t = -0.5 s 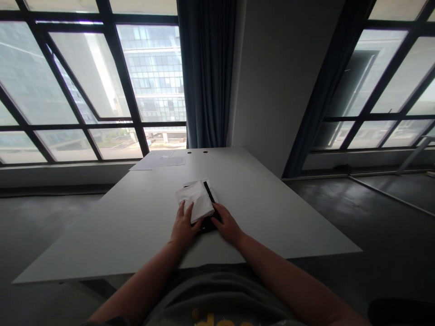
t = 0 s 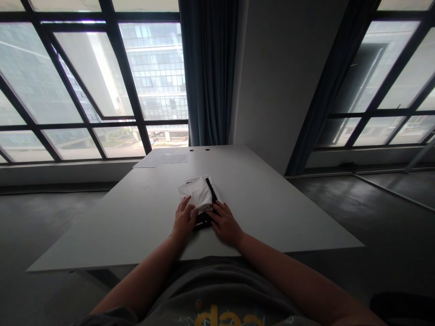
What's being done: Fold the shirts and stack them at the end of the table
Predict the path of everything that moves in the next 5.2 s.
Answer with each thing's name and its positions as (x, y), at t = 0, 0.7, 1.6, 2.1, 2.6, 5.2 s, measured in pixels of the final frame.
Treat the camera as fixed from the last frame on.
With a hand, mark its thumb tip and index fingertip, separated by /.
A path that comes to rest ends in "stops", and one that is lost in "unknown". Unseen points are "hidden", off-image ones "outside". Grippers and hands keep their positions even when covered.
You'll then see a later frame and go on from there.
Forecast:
white shirt: (197, 194) (190, 199) (192, 200) (192, 199) (191, 198) (155, 164)
left hand: (196, 209)/(197, 208) (171, 216)/(172, 211) (181, 221)/(185, 217) (182, 221)/(185, 217) (180, 217)/(177, 215) (157, 163)/(151, 159)
right hand: (213, 222)/(205, 211) (217, 219)/(212, 202) (228, 229)/(218, 211) (228, 229)/(218, 211) (228, 229)/(218, 211) (229, 230)/(219, 215)

